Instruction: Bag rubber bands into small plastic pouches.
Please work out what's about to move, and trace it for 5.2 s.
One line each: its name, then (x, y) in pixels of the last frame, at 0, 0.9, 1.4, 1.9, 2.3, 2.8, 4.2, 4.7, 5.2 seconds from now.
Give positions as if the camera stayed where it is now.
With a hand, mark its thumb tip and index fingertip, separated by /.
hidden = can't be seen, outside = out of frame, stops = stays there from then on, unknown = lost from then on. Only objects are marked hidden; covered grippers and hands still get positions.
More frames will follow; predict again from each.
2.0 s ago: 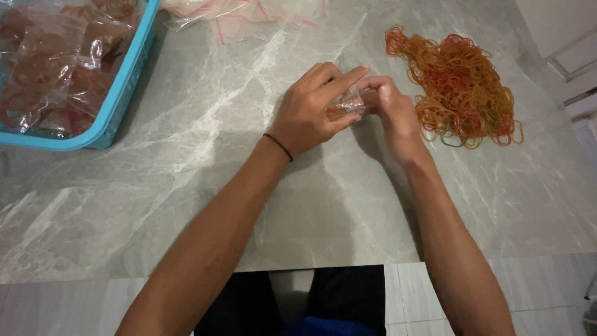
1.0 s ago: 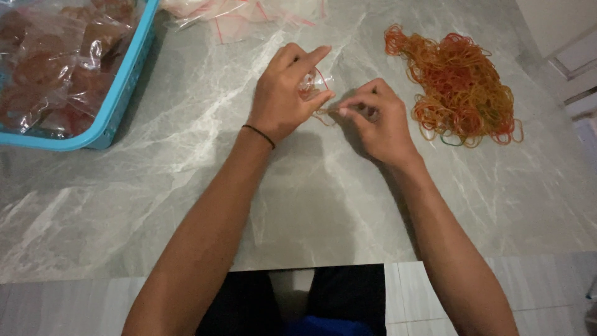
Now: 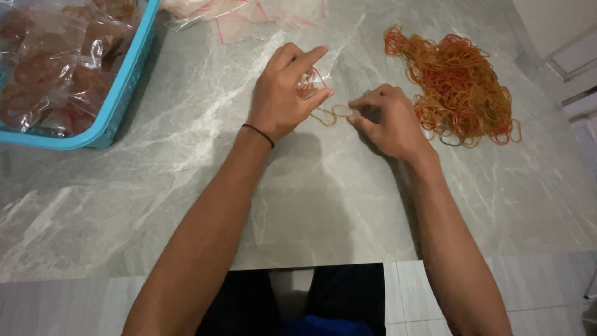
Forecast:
small clear zip pouch with rubber bands: (313, 83) (338, 108) (346, 113) (354, 117) (354, 113) (329, 92) (345, 114) (359, 120) (356, 110)
yellow rubber band: (342, 111) (359, 102) hidden hidden hidden hidden hidden hidden hidden
left hand: (332, 91)/(325, 50) (347, 122)/(363, 66) (356, 124)/(369, 68) (376, 114)/(382, 71) (370, 120)/(380, 68) (346, 103)/(341, 37) (355, 125)/(369, 64) (368, 139)/(385, 75) (372, 135)/(377, 65)
right hand: (350, 118)/(350, 105) (367, 98)/(366, 105) (351, 108)/(353, 101) (349, 116)/(347, 115) (394, 84)/(343, 125) (375, 85)/(359, 87) (350, 110)/(351, 103) (352, 110)/(372, 102) (356, 118)/(360, 98)

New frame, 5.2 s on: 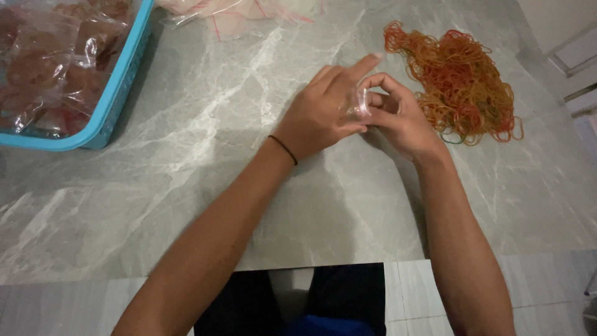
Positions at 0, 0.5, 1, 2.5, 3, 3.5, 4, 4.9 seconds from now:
small clear zip pouch with rubber bands: (355, 106) (336, 92) (343, 102) (349, 108) (345, 110) (340, 109) (334, 107) (334, 110)
left hand: (371, 132)/(376, 60) (356, 110)/(344, 46) (349, 112)/(334, 102) (357, 102)/(353, 108) (356, 88)/(358, 89) (345, 81)/(345, 79) (350, 96)/(351, 89) (351, 100)/(350, 95)
right hand: (356, 115)/(359, 95) (350, 100)/(348, 101) (376, 82)/(376, 76) (376, 80)/(369, 85) (371, 82)/(365, 86) (366, 82)/(354, 89) (358, 89)/(359, 87) (358, 91)/(358, 93)

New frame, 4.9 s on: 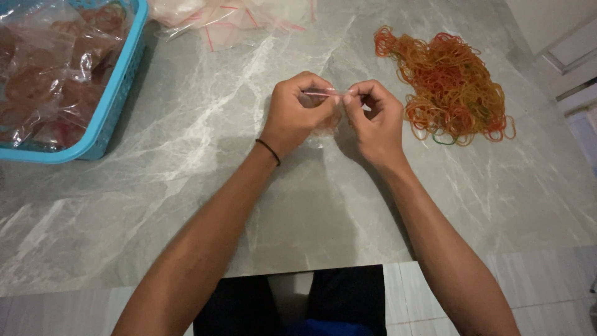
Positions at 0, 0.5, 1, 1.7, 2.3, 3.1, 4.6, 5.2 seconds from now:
small clear zip pouch with rubber bands: (325, 113) (325, 115) (329, 115) (335, 111) (337, 114) (331, 116) (347, 110) (345, 113)
left hand: (340, 103)/(339, 98) (342, 101)/(339, 96) (340, 103)/(338, 98) (331, 99)/(333, 94) (335, 102)/(334, 99) (326, 89)/(327, 86) (343, 81)/(348, 101) (338, 86)/(339, 106)
right hand: (347, 94)/(348, 95) (346, 95)/(347, 98) (342, 98)/(344, 97) (341, 99)/(347, 96) (338, 102)/(342, 100) (348, 92)/(351, 97) (362, 90)/(354, 100) (357, 92)/(352, 102)

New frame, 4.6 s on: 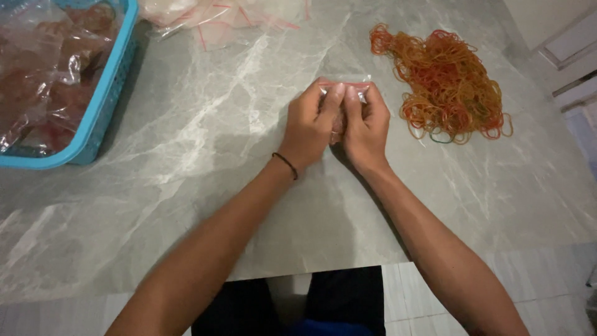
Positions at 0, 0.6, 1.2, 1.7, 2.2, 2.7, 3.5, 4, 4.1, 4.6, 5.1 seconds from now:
small clear zip pouch with rubber bands: (342, 108) (340, 111) (339, 110) (262, 67) (11, 104) stops
small clear zip pouch: hidden hidden hidden hidden hidden hidden (295, 98) (318, 104) (323, 99) (309, 101) (317, 104)
left hand: (338, 79)/(343, 99) (333, 84)/(334, 104) (336, 81)/(335, 104) (271, 61)/(267, 53) (100, 38)/outside (218, 72)/(214, 37) (292, 98)/(294, 99) (301, 84)/(301, 74) (302, 93)/(302, 75) (309, 97)/(297, 77) (326, 103)/(310, 82)
right hand: (358, 87)/(350, 98) (353, 89)/(348, 100) (348, 89)/(341, 99) (357, 90)/(356, 88) (347, 101)/(337, 104) (345, 105)/(334, 107) (322, 110)/(335, 62) (348, 81)/(342, 100) (358, 75)/(349, 88) (311, 112)/(319, 101) (320, 103)/(322, 106)

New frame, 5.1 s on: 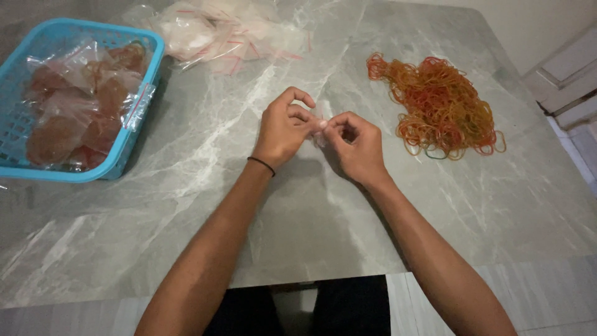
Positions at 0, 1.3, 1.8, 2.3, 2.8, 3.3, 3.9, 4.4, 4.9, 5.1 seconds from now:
small clear zip pouch: (319, 126) (317, 130) (323, 131) (326, 127) (326, 130) (327, 140) (328, 139) (324, 139) (305, 122) (298, 119)
left hand: (327, 125)/(313, 107) (316, 146)/(324, 107) (327, 149)/(333, 107) (333, 148)/(331, 106) (335, 150)/(334, 110) (338, 158)/(341, 116) (337, 156)/(343, 117) (335, 153)/(334, 124) (316, 137)/(311, 108) (309, 135)/(305, 107)
right hand: (322, 126)/(324, 128) (335, 127)/(326, 123) (327, 134)/(326, 133) (335, 127)/(328, 133) (340, 124)/(330, 133) (327, 140)/(321, 141) (327, 141)/(319, 131) (327, 138)/(322, 139) (400, 125)/(409, 117) (400, 129)/(403, 126)

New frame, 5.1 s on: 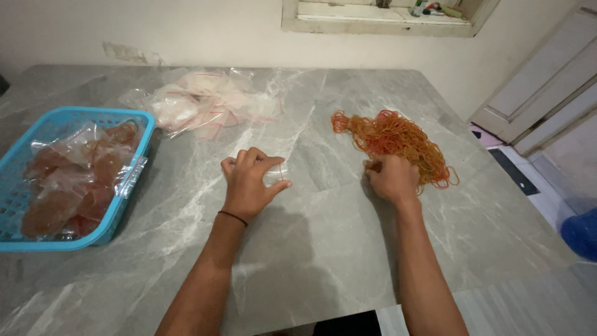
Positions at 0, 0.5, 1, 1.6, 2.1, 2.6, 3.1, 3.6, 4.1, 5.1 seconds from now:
pair of yellow-orange rubber bands: hidden hidden (304, 175) (294, 184) stops
yellow rubber band: hidden hidden hidden hidden hidden hidden (306, 177) (293, 181) stops
red rubber band: hidden hidden hidden hidden hidden hidden hidden hidden (359, 153) (329, 166)
left hand: (287, 185)/(281, 162) (282, 176)/(272, 156) (285, 182)/(280, 157) (283, 184)/(280, 152) (279, 185)/(276, 151) (283, 182)/(276, 151) (285, 183)/(276, 152) stops
right hand: (369, 173)/(372, 170) (380, 141)/(379, 142) (313, 164)/(311, 163) (302, 167)/(299, 167) (358, 170)/(363, 162) (363, 149)/(362, 151) (311, 173)/(310, 169) (355, 168)/(354, 164) (360, 156)/(360, 153) (336, 161)/(336, 160)

